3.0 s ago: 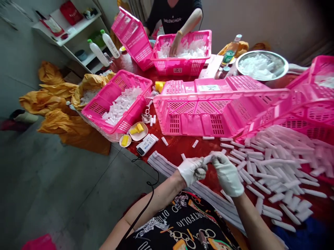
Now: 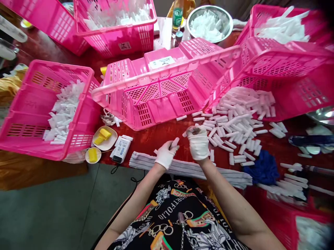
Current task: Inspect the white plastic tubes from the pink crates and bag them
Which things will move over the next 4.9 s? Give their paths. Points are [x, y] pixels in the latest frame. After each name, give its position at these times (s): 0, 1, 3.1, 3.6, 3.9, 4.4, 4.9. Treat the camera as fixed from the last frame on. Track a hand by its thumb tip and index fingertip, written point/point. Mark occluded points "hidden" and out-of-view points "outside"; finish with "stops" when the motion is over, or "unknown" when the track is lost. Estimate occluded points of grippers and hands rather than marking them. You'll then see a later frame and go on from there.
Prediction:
white plastic tube: [175, 142] [183, 145] hidden hidden hidden hidden hidden
left hand: [177, 145]/[175, 143] [184, 149]/[183, 157] unknown
right hand: [186, 129]/[189, 129] [185, 136]/[186, 144] [176, 141]/[175, 137] [162, 141]/[163, 142] [204, 132]/[207, 130] [195, 138]/[198, 139] [196, 136]/[197, 144]

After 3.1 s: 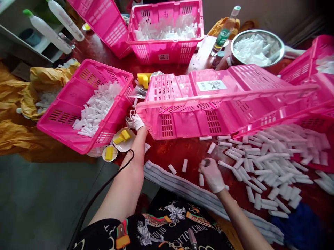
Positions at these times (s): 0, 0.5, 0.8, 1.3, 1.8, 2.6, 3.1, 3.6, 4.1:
white plastic tube: hidden hidden hidden [219, 181] [219, 182] [190, 178] [155, 185] [130, 182] [130, 178]
right hand: [200, 165]/[198, 160] [182, 159]/[182, 159] [233, 163]/[237, 161] [233, 175]/[234, 176] [237, 174]/[232, 181] [256, 177]/[257, 177] [175, 169]/[175, 167] unknown

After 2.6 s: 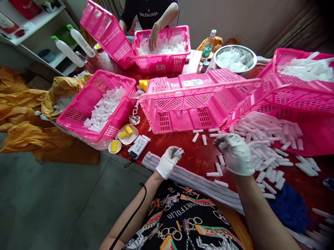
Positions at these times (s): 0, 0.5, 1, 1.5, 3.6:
white plastic tube: [180, 151] [153, 157] [133, 162] [133, 160] [225, 157]
left hand: [183, 155]/[178, 149] [152, 155]/[157, 160] [136, 161]/[137, 160] [135, 159]/[135, 158] [218, 163]/[215, 160]
right hand: [223, 140]/[224, 139] [169, 148]/[169, 146] unknown

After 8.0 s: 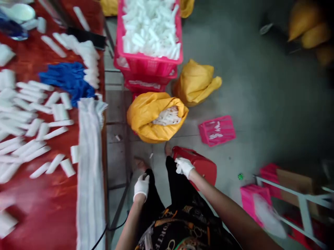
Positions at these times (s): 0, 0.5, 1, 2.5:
white plastic tube: [179, 167] [207, 142] [191, 142] [187, 150]
left hand: [150, 176]/[149, 175] [183, 156]/[178, 151] [193, 145]/[189, 140] [188, 152]/[188, 150]
right hand: [177, 159]/[180, 163] [209, 141]/[209, 141] [196, 144]/[193, 138] [190, 145]/[189, 148]

